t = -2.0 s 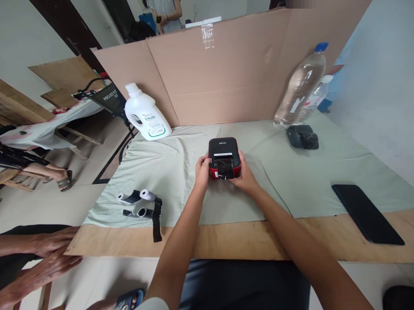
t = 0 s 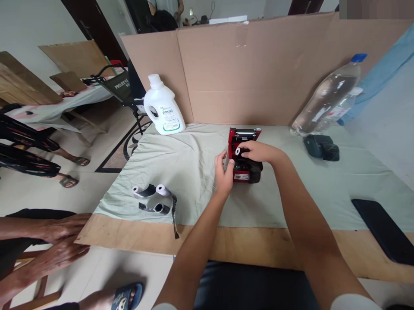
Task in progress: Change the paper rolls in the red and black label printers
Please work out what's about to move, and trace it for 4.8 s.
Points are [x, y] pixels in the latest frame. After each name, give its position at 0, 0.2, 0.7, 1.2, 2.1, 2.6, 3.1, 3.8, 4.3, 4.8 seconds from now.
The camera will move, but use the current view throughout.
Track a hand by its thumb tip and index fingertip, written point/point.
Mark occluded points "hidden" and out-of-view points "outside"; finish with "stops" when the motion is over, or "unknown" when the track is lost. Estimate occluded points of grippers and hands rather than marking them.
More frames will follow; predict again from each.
black paper roll with white core: [242, 152] [235, 161] [228, 154] [223, 154] [223, 167] [173, 154] [165, 162] stops
thick white roll with black paper tail: [163, 190] [163, 190] [163, 190] [163, 190] [163, 190] [163, 190] [163, 190] [164, 195] [205, 156] [240, 161]
left hand: [231, 159]/[228, 151] [233, 160]/[234, 151] [226, 159]/[225, 150] [224, 162]/[227, 160] [223, 181]/[225, 160] [195, 157]/[205, 152] [191, 159]/[199, 155] [193, 158]/[201, 154] [199, 155]/[204, 155] [243, 175]/[237, 157]
right hand: [241, 157]/[235, 157] [236, 159]/[228, 154] [232, 160]/[227, 154] [225, 161]/[219, 151] [223, 170]/[216, 166] [172, 158]/[171, 151] [160, 167]/[158, 157] [163, 202]/[159, 193] [198, 158]/[200, 157] [232, 163]/[235, 160]

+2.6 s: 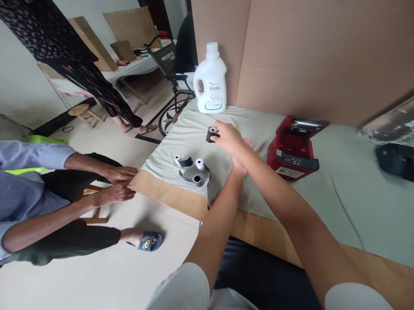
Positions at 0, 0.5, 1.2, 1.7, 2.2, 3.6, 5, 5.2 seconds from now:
black paper roll with white core: [213, 133] [201, 140] stops
thick white roll with black paper tail: [201, 164] [201, 164] [199, 171] [256, 140] [295, 153] [309, 145] hidden hidden
left hand: [235, 141]/[247, 138] [229, 142]/[238, 140] [233, 142]/[241, 140] [240, 140]/[245, 141] [297, 170]/[293, 149] [294, 168]/[286, 140] [292, 171]/[293, 158] [294, 169]/[294, 157]
right hand: [217, 137]/[216, 130] [200, 144]/[199, 134] [199, 176]/[196, 167] [252, 140]/[251, 140] [289, 154]/[289, 152] [313, 150]/[301, 150] [310, 149]/[315, 140] [307, 153]/[310, 140]

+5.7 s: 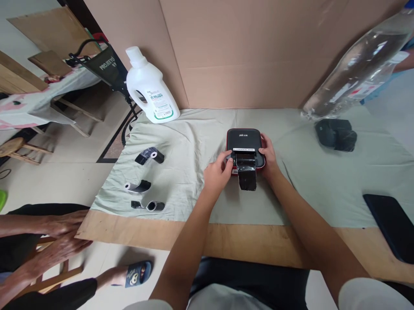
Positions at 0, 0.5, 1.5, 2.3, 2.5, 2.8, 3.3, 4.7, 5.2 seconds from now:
red label printer with black lid: [245, 152] [245, 152] [167, 124] stops
small black label printer: [334, 134] [334, 134] [334, 134] [334, 134] [334, 134] [325, 135] [246, 154] [243, 160] [243, 161]
left hand: [229, 160]/[231, 154] [230, 158]/[228, 148] [156, 125]/[156, 129] [204, 234]/[213, 212] [206, 233]/[213, 212] [206, 232]/[212, 213] [207, 232]/[211, 214] [230, 157]/[234, 144] [231, 156]/[234, 145]
right hand: [258, 149]/[259, 135] [261, 162]/[259, 147] [168, 134]/[174, 114] [332, 152]/[365, 141] [324, 144]/[367, 125] [311, 145]/[347, 129] [235, 164]/[255, 152] [261, 152]/[255, 151] [262, 153]/[254, 155]

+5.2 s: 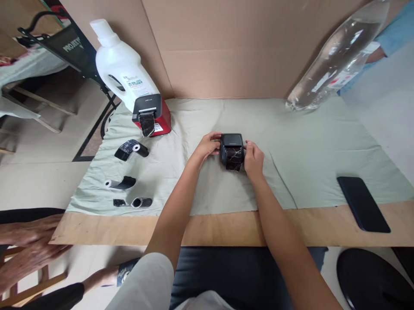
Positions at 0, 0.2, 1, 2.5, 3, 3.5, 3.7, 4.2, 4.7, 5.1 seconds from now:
small black label printer: [232, 151] [232, 150] [232, 149] [231, 145] [231, 146] [232, 145] [231, 147] [229, 147] [231, 142] [231, 142]
black paper roll with white core: [140, 149] [140, 149] [140, 149] [140, 149] [140, 149] [140, 149] [139, 149] [142, 151] [166, 152] [217, 154]
black paper roll with white core: hidden hidden [232, 147] [233, 142] [147, 150] [140, 166] stops
left hand: [220, 146]/[223, 135] [220, 146]/[223, 134] [222, 131]/[224, 137] [217, 162]/[223, 148] stops
right hand: [249, 142]/[242, 144] [249, 142]/[242, 144] [249, 142]/[241, 144] [235, 143]/[235, 138] [146, 155]/[143, 151] [128, 152]/[143, 150] [124, 152]/[141, 152] [127, 160]/[144, 154] [162, 159]/[161, 144] [218, 168]/[208, 150]

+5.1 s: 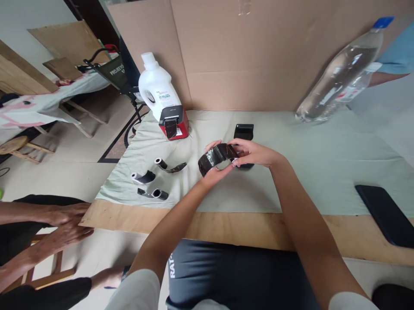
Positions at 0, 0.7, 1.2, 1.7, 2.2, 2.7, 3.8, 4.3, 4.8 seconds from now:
small black label printer: [243, 145] [243, 145] [244, 155] [244, 154] [244, 153] [244, 153] [243, 153] [243, 156] [282, 141]
black paper roll with white core: [232, 153] [230, 155] [244, 146] [243, 147] [245, 149] [245, 149] hidden hidden hidden
left hand: [232, 161]/[221, 147] [234, 160]/[222, 147] [238, 165]/[245, 160] [239, 166]/[248, 163] [238, 167]/[247, 164] [237, 169]/[247, 167] [239, 170]/[248, 166] [237, 168]/[236, 149] [268, 154]/[267, 137]
right hand: [233, 164]/[224, 149] [229, 158]/[225, 156] [248, 146]/[240, 142] [247, 145]/[242, 141] [249, 136]/[252, 126] [254, 142]/[248, 135] [244, 150]/[245, 140] [245, 148]/[248, 141] [290, 130]/[280, 133]

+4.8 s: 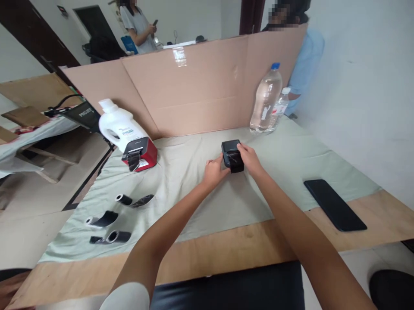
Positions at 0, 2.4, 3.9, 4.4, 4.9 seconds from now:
red label printer with black lid: [140, 155] [183, 155] [205, 168] stops
small black label printer: [232, 155] [260, 140] stops
left hand: [228, 168]/[224, 153] [168, 159]/[170, 151] [191, 178]/[192, 166] [189, 181]/[188, 168] [189, 180]/[192, 173]

